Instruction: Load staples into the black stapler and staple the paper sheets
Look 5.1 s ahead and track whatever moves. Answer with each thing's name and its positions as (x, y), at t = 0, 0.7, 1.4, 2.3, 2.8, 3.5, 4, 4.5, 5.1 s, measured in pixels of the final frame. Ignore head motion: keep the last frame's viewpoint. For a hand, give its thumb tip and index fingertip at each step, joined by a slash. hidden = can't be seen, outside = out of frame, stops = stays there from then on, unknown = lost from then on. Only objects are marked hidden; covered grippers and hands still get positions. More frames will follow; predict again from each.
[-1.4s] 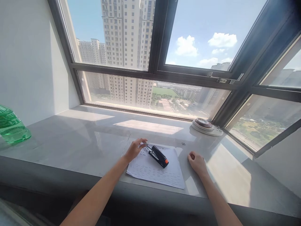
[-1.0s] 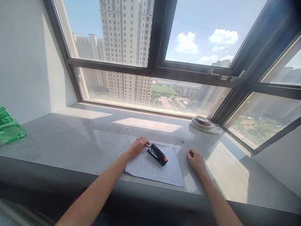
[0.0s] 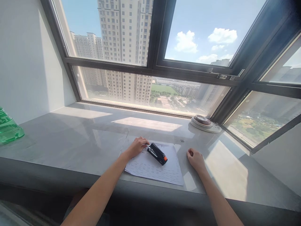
black stapler with orange end: (158, 154) (158, 154) (156, 151) (156, 152) (156, 152) (186, 154) (186, 154) stops
left hand: (147, 146)/(150, 146) (144, 145)/(144, 140) (145, 151)/(148, 145) (146, 151)/(148, 146) (141, 144)/(145, 142) (141, 143)/(145, 142) (144, 143)/(147, 141) (171, 163)/(179, 159) (170, 164)/(179, 162)
right hand: (188, 152)/(189, 155) (174, 149)/(174, 151) (155, 150)/(154, 151) (155, 149)/(154, 148) (154, 153)/(155, 148) (185, 156)/(184, 150) (185, 155)/(182, 149) (184, 154)/(181, 149) (182, 145)/(183, 152)

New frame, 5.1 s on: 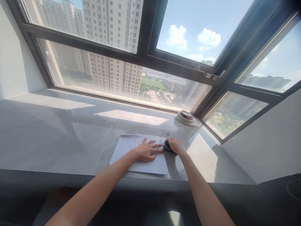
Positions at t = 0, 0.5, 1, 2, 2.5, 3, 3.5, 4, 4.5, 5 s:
black stapler with orange end: (169, 146) (167, 147) (165, 146) (141, 141) (170, 150) (168, 147) (135, 139) (110, 139) (135, 143) (135, 143)
handwritten paper sheets: (140, 154) (140, 154) (140, 154) (140, 154) (168, 159) (166, 156) (133, 148) (105, 148) (132, 155) (136, 154)
left hand: (156, 157)/(164, 154) (156, 156)/(165, 154) (156, 156)/(164, 152) (108, 135)/(109, 132) (103, 136)/(102, 132) (103, 136)/(102, 132) (89, 138)/(92, 134) (78, 140)/(85, 136) (80, 139)/(86, 135) (126, 136)/(129, 134)
right hand: (168, 139)/(168, 145) (170, 142)/(167, 144) (165, 140)/(165, 146) (142, 144)/(142, 142) (172, 142)/(170, 143) (169, 141)/(166, 135) (138, 132)/(140, 127) (117, 133)/(120, 127) (141, 139)/(143, 133) (141, 145)/(140, 143)

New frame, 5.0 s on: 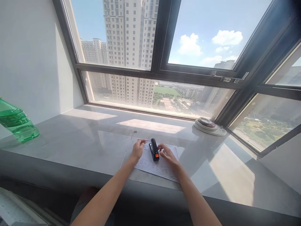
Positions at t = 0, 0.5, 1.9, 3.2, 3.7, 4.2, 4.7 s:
left hand: (144, 142)/(147, 141) (143, 141)/(146, 141) (138, 137)/(144, 138) (156, 152)/(155, 157) (151, 146)/(148, 157) (149, 144)/(146, 154) (133, 133)/(133, 132)
right hand: (159, 151)/(158, 150) (164, 148)/(158, 144) (160, 150)/(155, 147) (156, 153)/(153, 150) (179, 139)/(179, 140) (184, 139)/(185, 140) (180, 148)/(181, 151)

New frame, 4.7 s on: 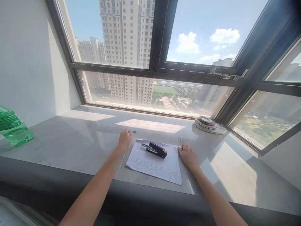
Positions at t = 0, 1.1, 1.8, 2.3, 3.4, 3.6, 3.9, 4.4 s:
black stapler with orange end: (157, 150) (157, 150) (157, 150) (157, 150) (155, 148) (155, 149) (168, 151) (193, 167)
strip of metal staples: (134, 132) (143, 139) (147, 144) hidden hidden hidden hidden hidden
left hand: (131, 134)/(131, 133) (143, 139)/(145, 140) (147, 146)/(149, 146) (148, 147)/(149, 144) (145, 150)/(149, 145) (146, 145)/(147, 142) (146, 149)/(151, 145) (175, 172)/(177, 159)
right hand: (180, 148)/(181, 151) (180, 148)/(181, 152) (180, 148)/(181, 152) (180, 148)/(182, 152) (158, 151)/(157, 147) (157, 152)/(157, 145) (172, 154)/(171, 149) (194, 170)/(192, 165)

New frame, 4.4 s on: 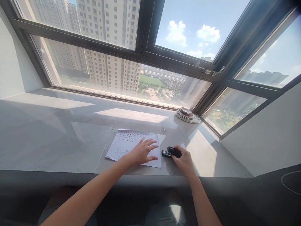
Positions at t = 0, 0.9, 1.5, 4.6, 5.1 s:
black stapler with orange end: (172, 153) (164, 154) (170, 154) (143, 144) (143, 144)
left hand: (156, 158)/(159, 147) (159, 161)/(162, 149) (160, 161)/(162, 150) (120, 148)/(122, 148) (120, 148)/(122, 148)
right hand: (173, 155)/(172, 151) (164, 146)/(163, 152) (163, 147)/(163, 153) unknown

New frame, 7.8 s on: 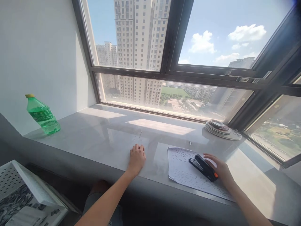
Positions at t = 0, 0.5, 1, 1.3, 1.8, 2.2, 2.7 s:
black stapler with orange end: (204, 168) (194, 160) (166, 148) (141, 144) (152, 149) (173, 155) (172, 153)
handwritten paper sheets: (197, 173) (188, 166) (161, 154) (134, 150) (145, 155) (166, 160) (164, 159)
left hand: (142, 151)/(144, 152) (142, 151)/(144, 152) (127, 147)/(130, 146) (115, 143)/(118, 142) (115, 144)/(117, 142) (118, 145)/(121, 143) (146, 146)/(151, 145)
right hand: (206, 160)/(204, 159) (193, 149)/(189, 145) (169, 142)/(168, 137) (146, 137)/(146, 133) (159, 144)/(159, 138) (182, 151)/(180, 144) (172, 156)/(172, 149)

